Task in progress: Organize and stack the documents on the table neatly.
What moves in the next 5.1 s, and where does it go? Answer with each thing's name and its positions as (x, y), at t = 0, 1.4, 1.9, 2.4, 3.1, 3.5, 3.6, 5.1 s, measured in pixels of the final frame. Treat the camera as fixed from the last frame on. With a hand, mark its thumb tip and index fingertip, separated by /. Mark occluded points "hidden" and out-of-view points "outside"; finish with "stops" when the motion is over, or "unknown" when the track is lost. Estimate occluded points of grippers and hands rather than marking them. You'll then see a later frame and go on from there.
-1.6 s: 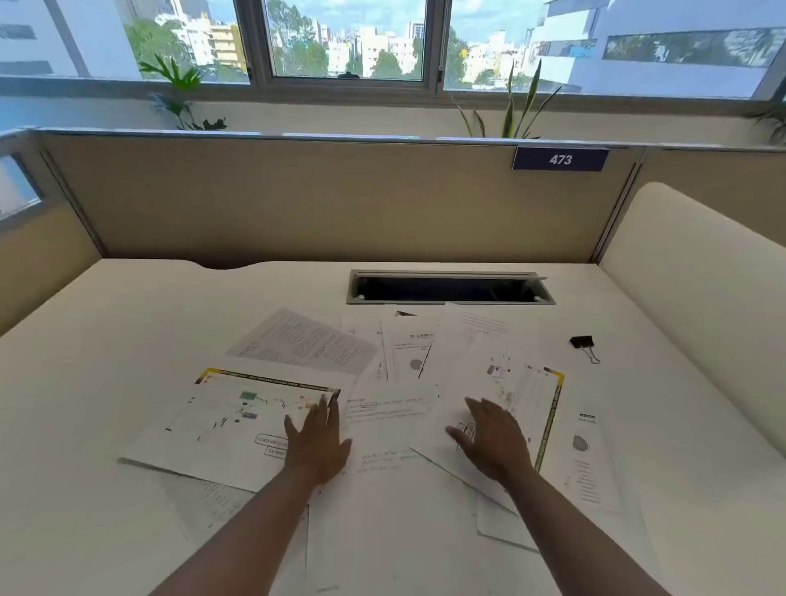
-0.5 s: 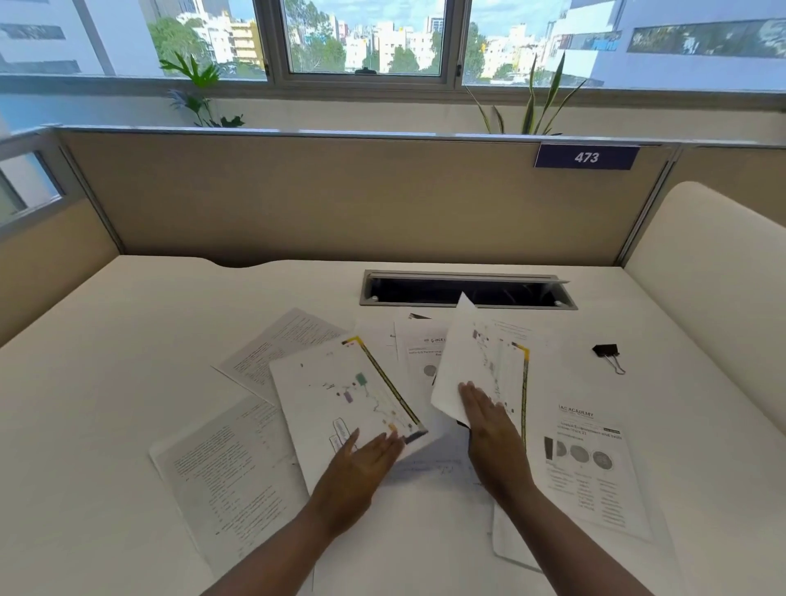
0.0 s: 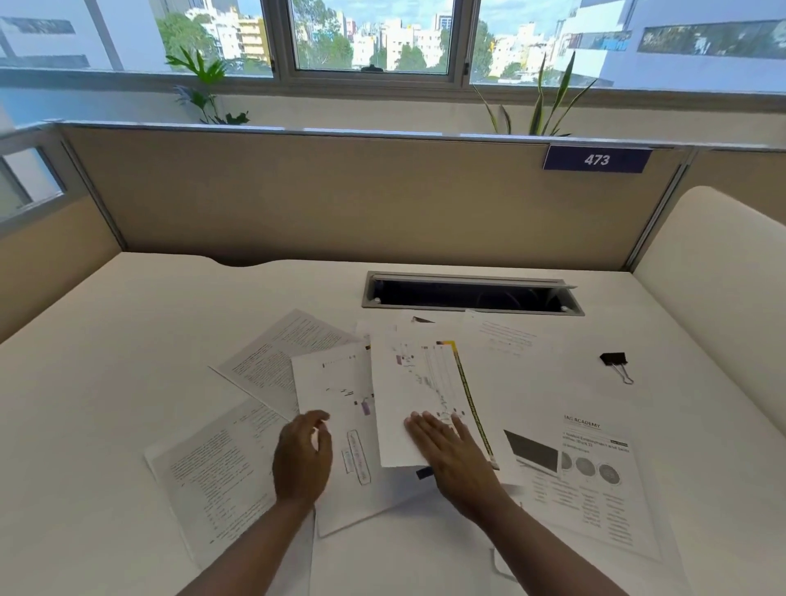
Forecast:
chart sheet with yellow-black border: (430, 399) (395, 424) (421, 427) (418, 426) (420, 428) (420, 429) (420, 439) hidden
two-column printed text sheet: (280, 359) (280, 359) (280, 359) (298, 352) (294, 306) (361, 324) (378, 349) (413, 426)
printed question sheet: (227, 482) (227, 482) (227, 482) (227, 482) (227, 482) (227, 482) (227, 482) (257, 481)
left hand: (321, 421)/(328, 414) (330, 390)/(339, 394) (296, 414)/(260, 414) (289, 396)/(264, 408) (262, 322)/(270, 321) (310, 356)/(322, 357) (323, 376)/(331, 380) (266, 442)/(174, 463)
right hand: (434, 476)/(410, 436) (435, 420)/(437, 423) (461, 430)/(472, 431) (461, 430)/(470, 435) stops

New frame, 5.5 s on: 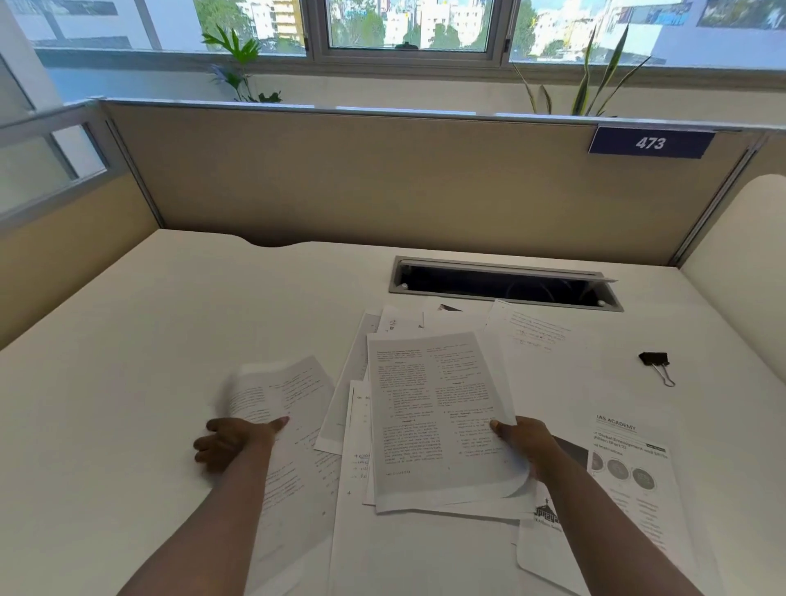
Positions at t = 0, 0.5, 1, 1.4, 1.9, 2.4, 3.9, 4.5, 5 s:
two-column printed text sheet: (442, 417) (439, 416) (463, 388) (469, 363) (413, 400) (393, 400) (387, 414) hidden hidden
printed question sheet: (282, 457) (283, 417) (290, 319) (353, 405) (382, 505) hidden hidden hidden hidden
handwritten sheet with dark-banded backing page: (544, 372) (544, 372) (544, 372) (544, 372) (544, 372) (544, 372) (543, 266) (399, 403) (389, 432)
sheet with blue handwritten notes: (418, 547) (418, 547) (418, 547) (418, 547) (418, 547) (418, 547) hidden hidden (499, 472)
left hand: (289, 424)/(216, 437) (275, 370)/(251, 372) (275, 276)/(254, 269) (335, 354)/(332, 347) (357, 359)/(361, 381) (355, 387)/(354, 385) (342, 398)/(342, 397) (345, 376)/(343, 393) (350, 407)/(340, 401)
right hand: (491, 430)/(494, 431) (490, 428)/(492, 429) (516, 416)/(515, 418) (513, 402)/(511, 403) (468, 424)/(461, 425) (448, 412)/(445, 412) (606, 323)/(608, 327) (458, 415)/(459, 419) (490, 407)/(501, 415)

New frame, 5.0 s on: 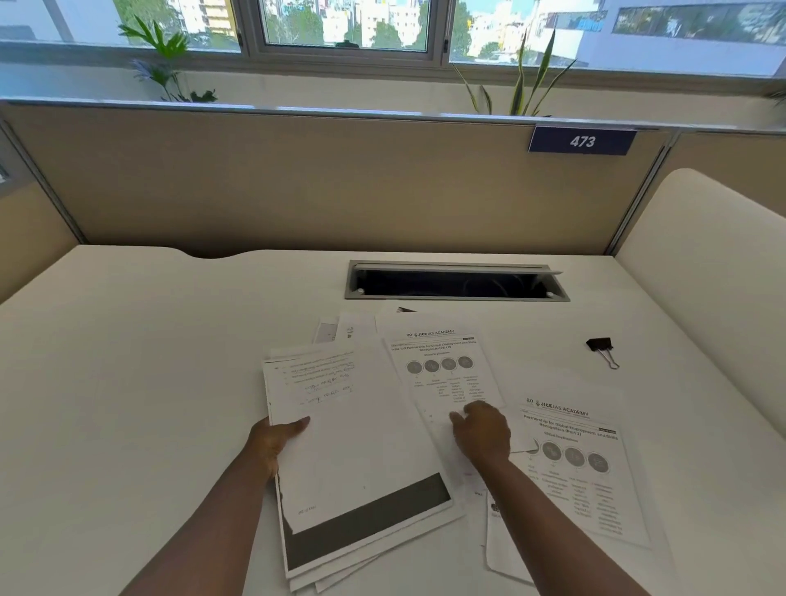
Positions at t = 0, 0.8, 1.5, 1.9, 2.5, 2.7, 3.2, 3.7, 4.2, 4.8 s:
handwritten sheet with dark-banded backing page: (354, 449) (353, 443) (332, 461) hidden hidden hidden hidden hidden hidden hidden
sheet with blue handwritten notes: (467, 492) (461, 433) (407, 347) (355, 440) (349, 445) (350, 444) (349, 444) (351, 472) hidden hidden
academy handout with four circles: (448, 383) (448, 383) (448, 383) (448, 383) (434, 386) (434, 384) (450, 308) (378, 362) (363, 427) (394, 342)
left hand: (312, 425)/(301, 419) (312, 425)/(302, 418) (280, 399)/(293, 417) (312, 403)/(302, 412) (306, 417)/(301, 416) (307, 417)/(302, 415) (305, 415)/(301, 417) (279, 384)/(294, 409) (309, 392)/(304, 384) (364, 338)/(358, 324)
right hand: (454, 408)/(465, 415) (483, 348)/(475, 349) (485, 276)/(483, 272) (431, 369)/(421, 361) (465, 413)/(517, 398) (480, 412)/(511, 397) (524, 312)/(522, 308) (455, 375)/(457, 374) (429, 390)/(446, 386) (438, 352)/(443, 349)

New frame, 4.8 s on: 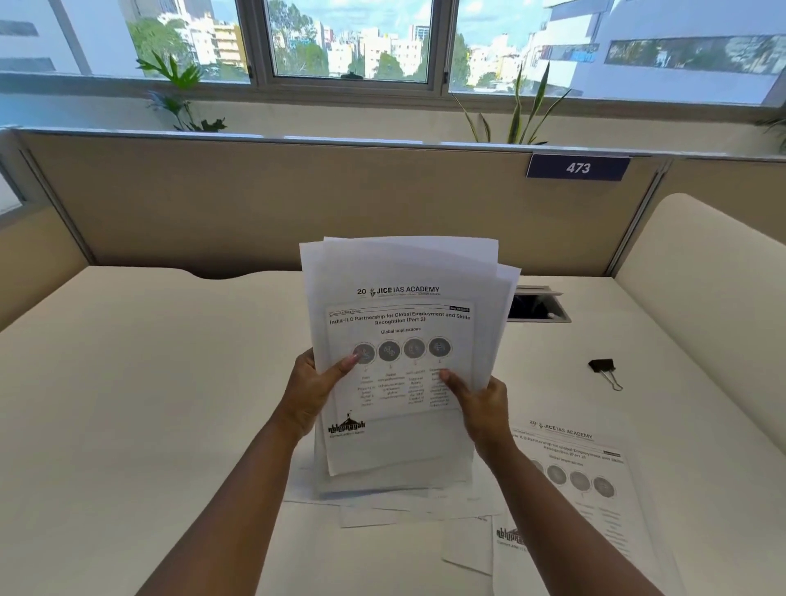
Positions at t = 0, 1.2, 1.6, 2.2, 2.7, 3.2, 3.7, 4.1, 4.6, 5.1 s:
academy handout with four circles: (403, 366) (480, 411) (479, 411) (477, 416) hidden hidden hidden hidden hidden hidden
Build-a-word picture worksheet: hidden (378, 393) (378, 394) (340, 333) (446, 392) (454, 428) (459, 429) (452, 360) (450, 350) (447, 352)
left hand: (369, 360)/(362, 345) (324, 400)/(294, 397) (347, 410)/(333, 419) (311, 329)/(304, 321) (386, 378)/(393, 361) (399, 453)/(402, 420) (400, 420)/(399, 415) (406, 363)/(406, 360) (415, 345)/(393, 320) (413, 357)/(407, 352)
right hand: (440, 373)/(446, 370) (505, 438)/(522, 437) (505, 438)/(523, 441) (507, 443)/(524, 440) (514, 457)/(515, 449) (512, 418)/(517, 432) (500, 431)/(505, 425) (495, 371)/(494, 368) (479, 367)/(497, 356) (483, 373)/(486, 375)

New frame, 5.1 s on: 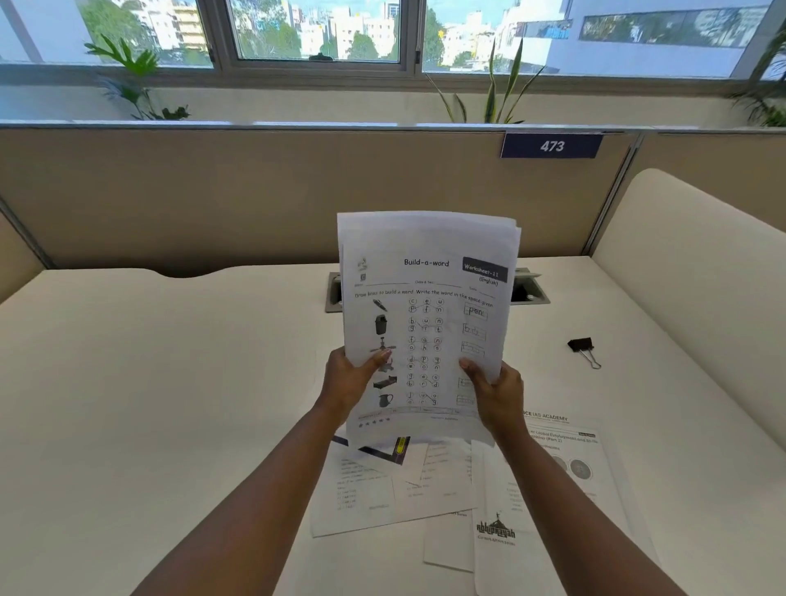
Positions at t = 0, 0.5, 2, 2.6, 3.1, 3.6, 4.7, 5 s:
Build-a-word picture worksheet: (425, 342) (471, 393) (467, 407) (467, 406) (443, 394) (376, 436) (363, 441) (364, 440)
red-marked chart sheet with dark border: (387, 451) (373, 388) (380, 421) (380, 418) (352, 424) hidden hidden hidden
academy handout with four circles: (559, 482) (559, 482) (559, 482) (559, 482) (559, 482) (559, 482) (521, 491) (512, 491)
left hand: (389, 350)/(383, 344) (317, 399)/(304, 395) (342, 402)/(326, 410) (365, 408)/(354, 411) (319, 414)/(317, 413) (332, 418)/(327, 434) (320, 435)/(313, 434) (322, 436)/(314, 435)
right hand: (462, 361)/(465, 363) (496, 407)/(503, 403) (494, 417)/(506, 415) (494, 418)/(504, 418) (476, 406)/(480, 396) (404, 436)/(407, 421) (532, 444)/(575, 442) (530, 442)/(561, 437)

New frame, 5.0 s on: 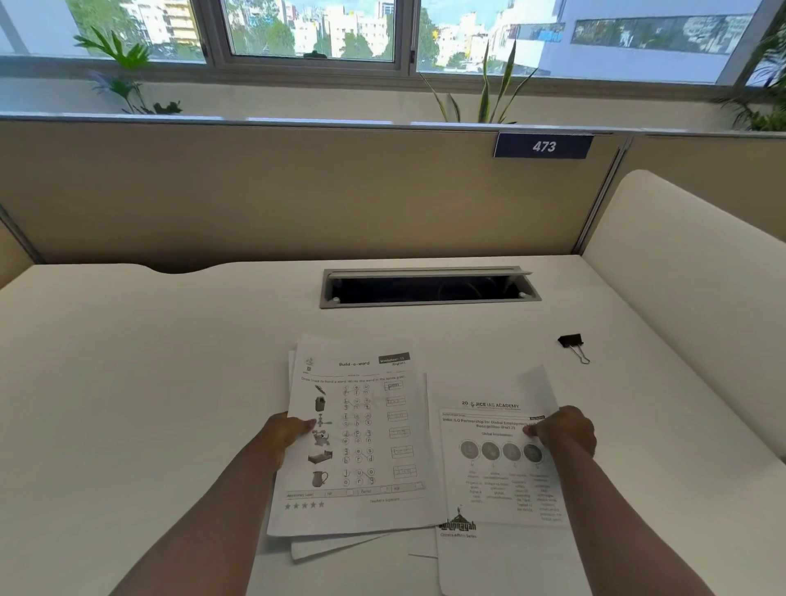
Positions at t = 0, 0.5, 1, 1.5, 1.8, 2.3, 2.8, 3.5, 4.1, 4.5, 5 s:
Build-a-word picture worksheet: (359, 434) (358, 432) (357, 433) (358, 432) (360, 431) (356, 452) (308, 437) hidden hidden hidden hidden
academy handout with four circles: (504, 474) (502, 473) (495, 470) (499, 432) (483, 337) (426, 330) (395, 425) (379, 404) (413, 316) (407, 345) (405, 345)
left hand: (317, 429)/(308, 429) (317, 429)/(308, 428) (315, 428)/(307, 427) (317, 430)/(307, 430) (318, 429)/(309, 427) (317, 422)/(310, 428) (308, 393)/(302, 416) (328, 395)/(327, 389) (367, 324)/(368, 314) (368, 329)/(363, 315) (377, 345)/(370, 329)
right hand: (521, 434)/(551, 429) (517, 427)/(549, 426) (508, 427)/(534, 428) (530, 370)/(531, 368) (512, 278)/(512, 276) (476, 297)/(486, 301) (454, 400)/(445, 397) (419, 388)/(427, 381) (446, 326)/(456, 323) (448, 336)/(460, 322) (482, 279)/(532, 235)

